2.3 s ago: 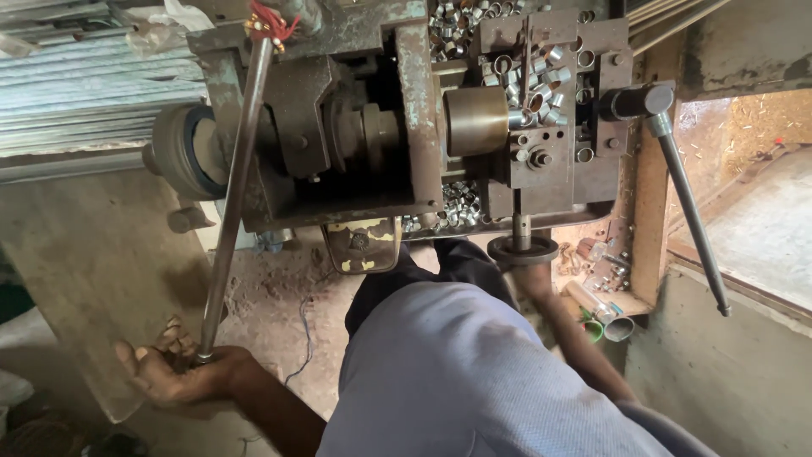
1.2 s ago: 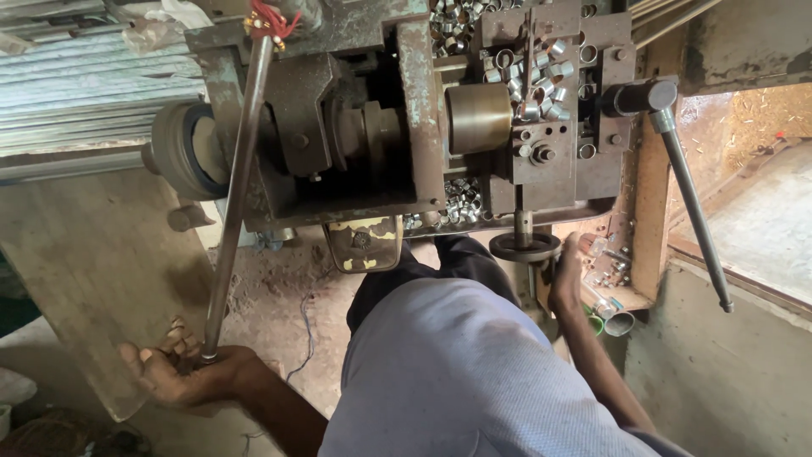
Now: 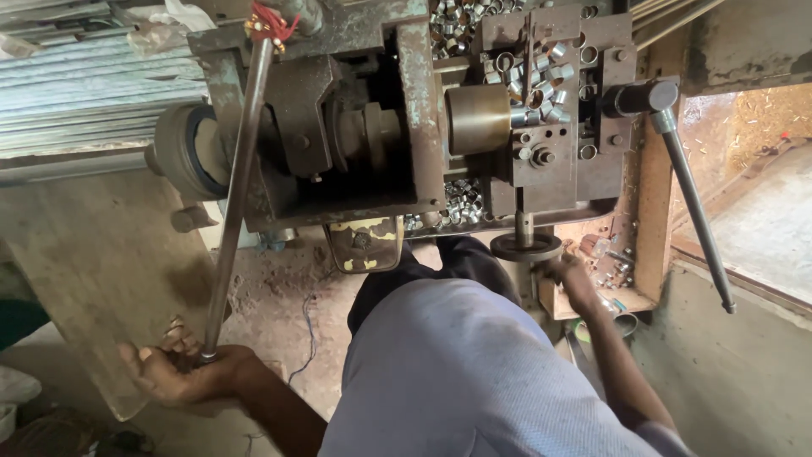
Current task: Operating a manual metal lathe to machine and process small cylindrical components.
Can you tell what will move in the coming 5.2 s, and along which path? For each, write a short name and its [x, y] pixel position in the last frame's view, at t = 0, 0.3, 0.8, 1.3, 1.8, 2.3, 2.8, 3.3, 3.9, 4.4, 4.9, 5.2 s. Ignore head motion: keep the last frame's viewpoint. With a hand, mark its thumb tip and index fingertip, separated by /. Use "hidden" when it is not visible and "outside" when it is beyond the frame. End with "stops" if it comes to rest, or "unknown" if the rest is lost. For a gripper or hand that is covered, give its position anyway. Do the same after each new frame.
long steel lever with red cloth tie: [236, 197] [238, 198] [236, 197] [235, 196] [235, 198] [252, 199] [276, 186] [298, 201] stops
left hand: [146, 359]/[139, 340] [145, 361]/[131, 339] [146, 358]/[126, 336] [147, 366]/[135, 337] [156, 363]/[140, 337] [187, 356]/[172, 334] [296, 328]/[274, 312] [318, 322]/[292, 300] stops
right hand: [537, 263]/[527, 257] [516, 258]/[507, 258] [581, 234]/[544, 247] [563, 240]/[533, 259] [527, 268]/[513, 269] [522, 269]/[508, 278] [556, 256]/[564, 251] [583, 166]/[598, 46] [573, 122]/[561, 41] [565, 106]/[551, 51] [554, 106]/[544, 58] [547, 101]/[541, 60]

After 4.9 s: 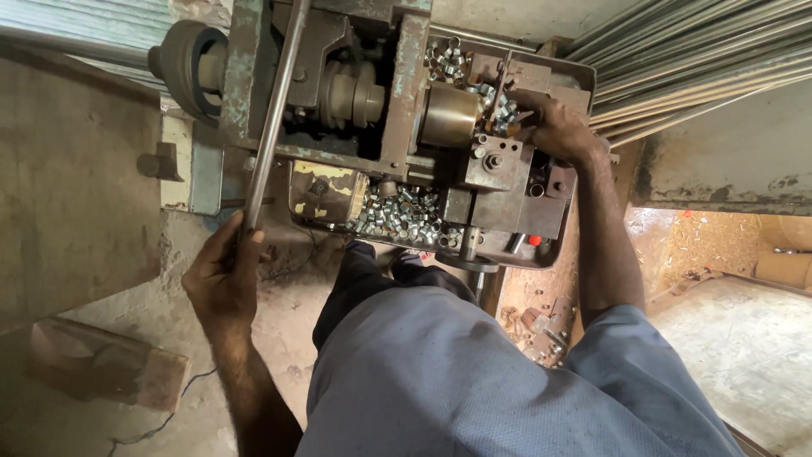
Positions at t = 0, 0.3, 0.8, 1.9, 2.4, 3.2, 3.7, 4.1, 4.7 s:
long steel lever with red cloth tie: [273, 127] [272, 126] [272, 126] [272, 130] [272, 131] [268, 134] [277, 122] [300, 106] [307, 100]
small metal ring: hidden hidden hidden hidden hidden hidden [533, 174] [576, 193] [566, 195]
pile of cut metal rings: [496, 108] [494, 100] [484, 94] hidden hidden hidden hidden hidden hidden
right hand: [510, 131]/[510, 93] [506, 127]/[508, 95] [497, 119]/[493, 105] [493, 118]/[487, 108] [493, 116]/[482, 91] [490, 122]/[485, 113] [551, 177]/[553, 168] [593, 198]/[592, 187] [582, 204]/[588, 188]

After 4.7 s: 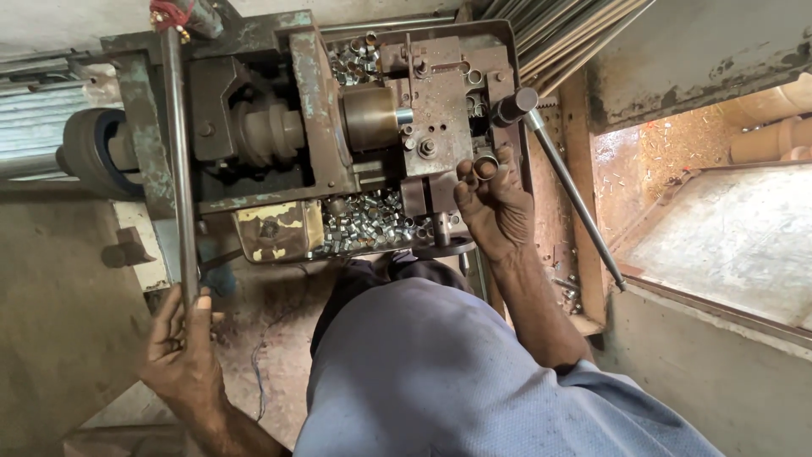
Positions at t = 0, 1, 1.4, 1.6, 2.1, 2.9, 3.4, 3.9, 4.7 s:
long steel lever with red cloth tie: [183, 171] [145, 147] stops
small metal ring: [485, 168] hidden hidden [367, 261] [330, 274] [362, 219] [382, 184] [377, 183] [365, 176]
orange plastic handle: [498, 209] [498, 209] [498, 209] [498, 209] [498, 209] [498, 209] [498, 209] [509, 160] [513, 235]
left hand: [201, 302]/[177, 288] [329, 286]/[297, 261] [371, 275]/[366, 245] [370, 270]/[362, 245] [336, 279]/[328, 259] outside [388, 192]/[377, 171] [371, 186]/[369, 174] [349, 184]/[357, 154]
right hand: [502, 172]/[503, 154] [384, 255]/[375, 253] [375, 274]/[367, 268] [384, 265]/[373, 258] [510, 105]/[585, 43] [557, 87]/[654, 34] [502, 249]/[515, 256] [499, 187]/[504, 174] [506, 248]/[507, 245]

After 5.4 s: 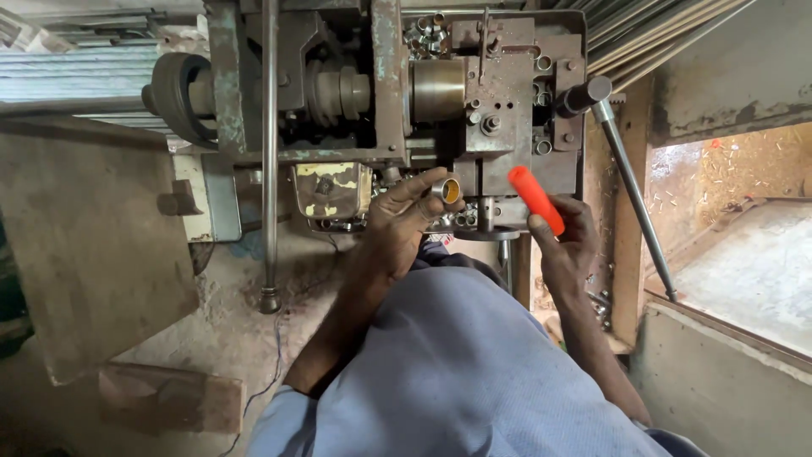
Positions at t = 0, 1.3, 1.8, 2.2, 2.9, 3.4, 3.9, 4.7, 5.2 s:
small metal ring: [447, 190] [449, 209] [450, 209] [453, 215] [426, 206] [436, 215] [445, 216] stops
orange plastic handle: [537, 201] [481, 214] [482, 214] [474, 227] [450, 232] [476, 218] stops
left hand: [438, 201]/[444, 175] [440, 220]/[451, 195] [445, 218]/[449, 194] [461, 233]/[438, 177] [425, 215]/[416, 171] [446, 226]/[417, 177] [445, 226]/[448, 214] stops
right hand: [535, 218]/[554, 198] [495, 222]/[502, 201] [497, 220]/[503, 202] [487, 236]/[484, 215] [468, 241]/[462, 221] [499, 229]/[496, 204] [490, 228]/[487, 203] stops

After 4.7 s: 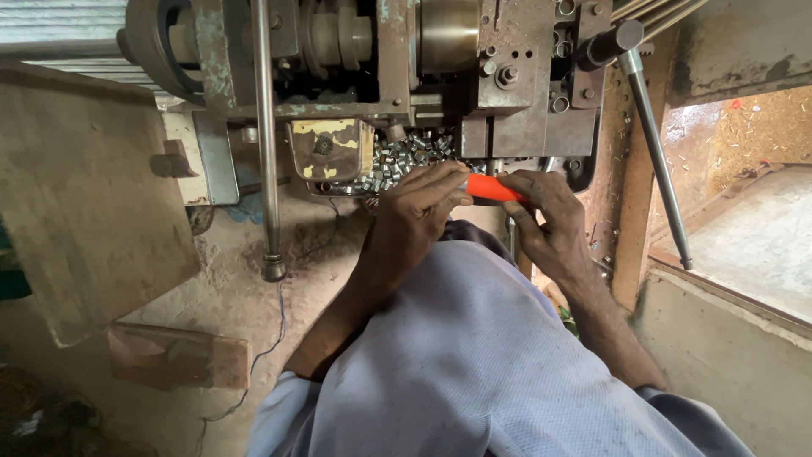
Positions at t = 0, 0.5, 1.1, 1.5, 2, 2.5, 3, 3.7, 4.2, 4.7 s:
long steel lever with red cloth tie: [265, 104] [265, 104] [265, 104] [265, 104] [265, 104] [265, 104] [265, 104] [265, 104] [265, 104] [259, 20]
small metal ring: [462, 184] [458, 185] [460, 184] [458, 188] [450, 194] [463, 219] [418, 192] hidden hidden hidden
orange plastic handle: [496, 189] [498, 188] [508, 200] [502, 195] [489, 201] [497, 215] [542, 186] [573, 141] [579, 132] [581, 138]
left hand: [459, 194]/[466, 180] [460, 195]/[464, 179] [457, 194]/[464, 169] [459, 196]/[468, 171] [448, 201]/[458, 178] [469, 235]/[472, 204] [423, 199]/[421, 181] [415, 161]/[401, 148] [282, 216]/[281, 211] [263, 174]/[257, 173]
right hand: [504, 203]/[505, 177] [506, 203]/[502, 176] [514, 198]/[496, 188] [496, 206]/[492, 188] [486, 210]/[482, 193] [471, 235]/[477, 217] [521, 201]/[525, 212] [536, 166]/[564, 147] [526, 152]/[532, 151] [525, 156]/[531, 157]

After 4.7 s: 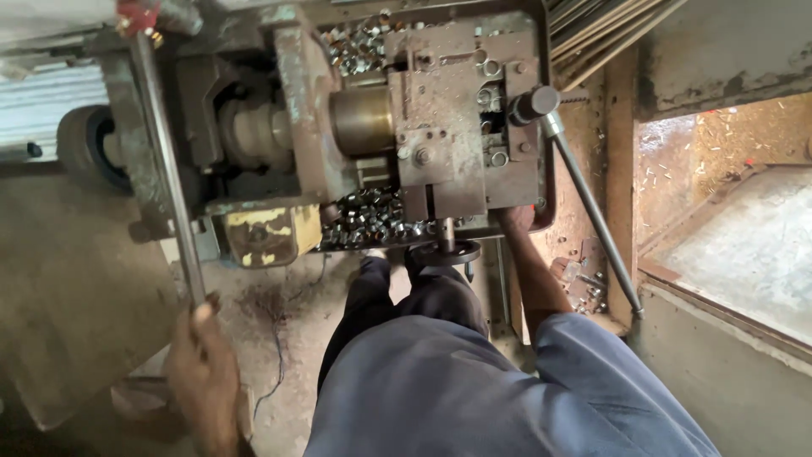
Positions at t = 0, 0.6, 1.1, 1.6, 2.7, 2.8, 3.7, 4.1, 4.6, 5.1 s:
long steel lever with red cloth tie: [171, 188] [207, 204] [197, 233] [199, 234] [184, 233] [189, 227] [192, 222] [183, 227] [198, 222] [197, 225]
short steel rod: hidden [525, 257] [397, 230] [393, 203] [393, 199] [400, 192] [400, 188] [400, 188] [401, 188] [400, 205]
left hand: [201, 311]/[202, 299] [256, 337]/[255, 298] [241, 336]/[238, 295] [247, 340]/[237, 299] [236, 338]/[231, 330] [235, 334]/[229, 327] [236, 327]/[232, 322] [225, 337]/[224, 322] [242, 330]/[239, 319] [240, 331]/[237, 320]
right hand: [502, 202]/[509, 203] [519, 277]/[525, 281] [410, 248]/[420, 240] [390, 204]/[394, 196] [401, 189]/[406, 184] [408, 186]/[419, 192] [414, 195]/[408, 183] [446, 184]/[455, 190] [404, 183]/[416, 186] [397, 207]/[412, 211]

